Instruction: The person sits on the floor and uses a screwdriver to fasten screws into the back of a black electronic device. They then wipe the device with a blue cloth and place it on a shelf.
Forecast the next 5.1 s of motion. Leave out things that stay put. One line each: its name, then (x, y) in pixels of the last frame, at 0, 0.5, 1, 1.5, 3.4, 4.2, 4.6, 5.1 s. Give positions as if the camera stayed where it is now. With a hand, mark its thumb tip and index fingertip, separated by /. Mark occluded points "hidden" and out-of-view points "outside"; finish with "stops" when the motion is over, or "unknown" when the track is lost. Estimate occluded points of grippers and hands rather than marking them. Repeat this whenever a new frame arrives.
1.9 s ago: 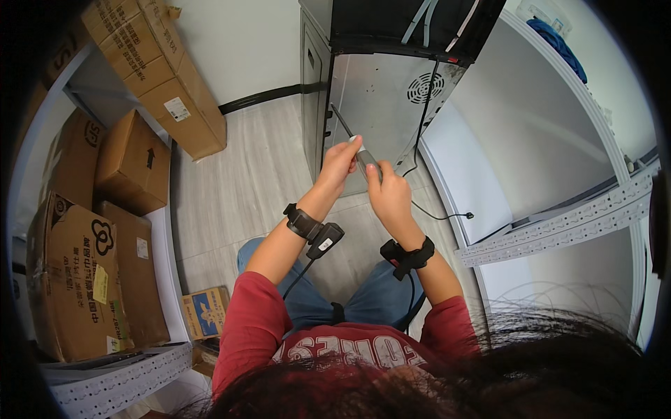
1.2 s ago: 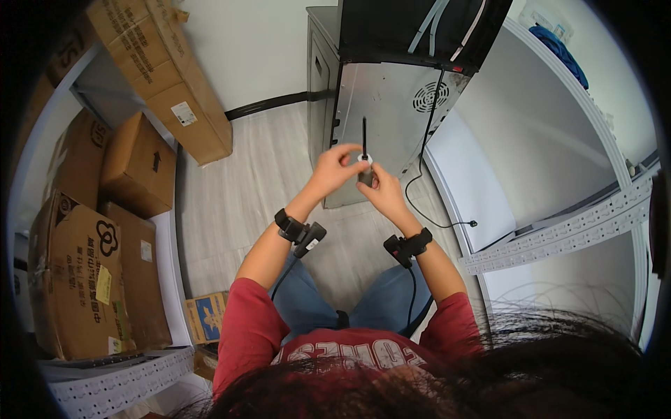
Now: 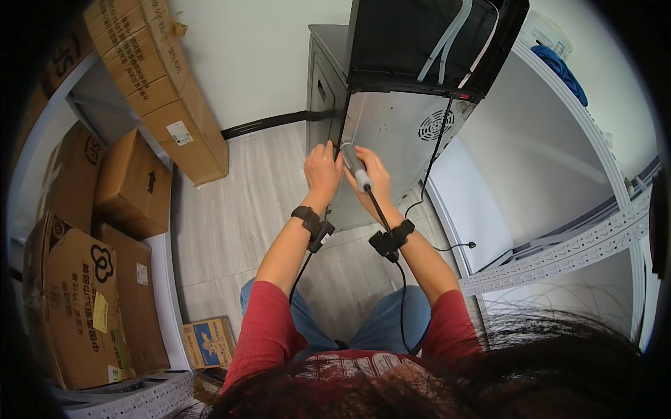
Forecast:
screwdriver with grey handle: (364, 181) (363, 183) (365, 181) (372, 203) (384, 227) (402, 223) (462, 212) (468, 180)
left hand: (341, 153)/(331, 143) (334, 156)/(332, 140) (338, 153)/(332, 140) (340, 182)/(344, 176) (345, 187)/(347, 184) (366, 181)/(367, 178) (438, 167)/(441, 169) (461, 169)/(466, 177)
right hand: (346, 167)/(359, 155) (343, 164)/(357, 153) (345, 172)/(359, 161) (375, 229)/(383, 217) (394, 249)/(400, 241) (410, 244)/(416, 238) (467, 232)/(471, 223) (472, 198)/(478, 189)

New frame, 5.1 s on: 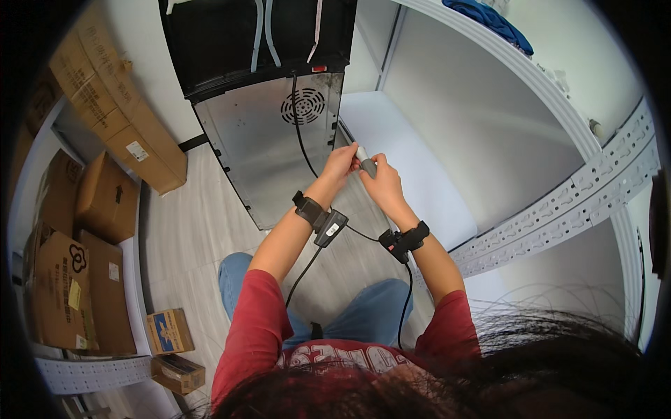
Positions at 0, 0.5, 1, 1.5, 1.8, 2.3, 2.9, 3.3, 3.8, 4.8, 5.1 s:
left hand: (354, 142)/(365, 151) (350, 137)/(358, 147) (350, 136)/(357, 147) (356, 135)/(359, 149) (358, 136)/(361, 150) (353, 133)/(357, 150) (355, 137)/(357, 154) (354, 136)/(353, 154) stops

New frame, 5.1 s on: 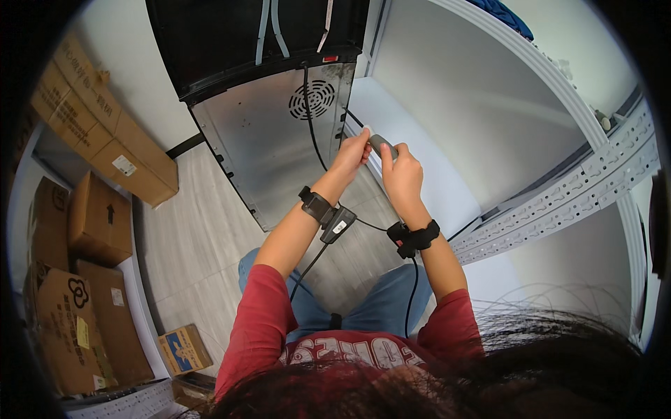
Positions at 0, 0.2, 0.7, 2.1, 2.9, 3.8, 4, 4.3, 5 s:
screwdriver with grey handle: (369, 133) (370, 137) (368, 146) (384, 198) (386, 199) (368, 159) (365, 155) (363, 154) (363, 148)
left hand: (367, 127)/(368, 143) (368, 128)/(368, 145) (369, 134)/(366, 149) (349, 166)/(354, 166) (351, 158)/(358, 161) (361, 145)/(363, 162) (358, 144)/(360, 160) (359, 142)/(360, 158) (362, 142)/(365, 157)
right hand: (379, 158)/(393, 150) (379, 153)/(391, 149) (391, 157)/(386, 178) (391, 222)/(400, 216) (392, 222)/(401, 213) (371, 182)/(384, 176) (367, 178)/(380, 172) (365, 177)/(378, 171) (373, 168)/(383, 156)

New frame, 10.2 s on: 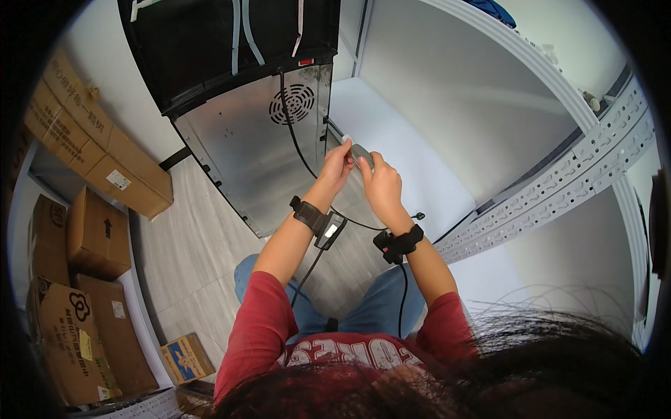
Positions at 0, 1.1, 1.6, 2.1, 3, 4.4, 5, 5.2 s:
screwdriver with grey handle: (349, 144) (350, 144) (344, 138) (350, 143) (353, 161) (368, 195) (366, 191) (365, 189)
left hand: (347, 138)/(352, 149) (344, 134)/(354, 145) (343, 150)/(339, 138) (351, 158)/(357, 142) (351, 172)/(358, 162) (332, 173)/(340, 173) (333, 165)/(340, 164) (332, 164)/(340, 165)
right hand: (360, 168)/(370, 155) (356, 166)/(367, 153) (351, 160)/(366, 148) (357, 163)/(372, 158) (361, 184)/(371, 176) (377, 218)/(386, 207) (375, 215)/(383, 202) (374, 213)/(383, 202)

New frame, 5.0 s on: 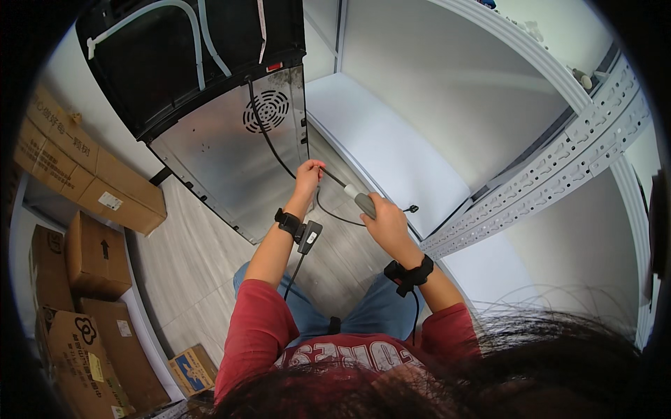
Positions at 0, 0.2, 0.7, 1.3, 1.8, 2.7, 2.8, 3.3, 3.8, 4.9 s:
screwdriver with grey handle: (351, 192) (350, 189) (348, 190) (350, 188) (344, 162) (328, 151) (331, 149) stops
left hand: (318, 167)/(324, 165) (317, 165)/(325, 165) (315, 163)/(323, 165) (318, 164)/(328, 164) (320, 156)/(313, 147) (324, 155)/(321, 153) (326, 158)/(321, 150) (335, 161)/(336, 144) (332, 163)/(334, 146) (330, 164)/(336, 142)
right hand: (362, 215)/(369, 201) (361, 214)/(370, 201) (356, 213)/(365, 198) (359, 207)/(369, 199) (350, 181)/(363, 173) (336, 174)/(350, 163) stops

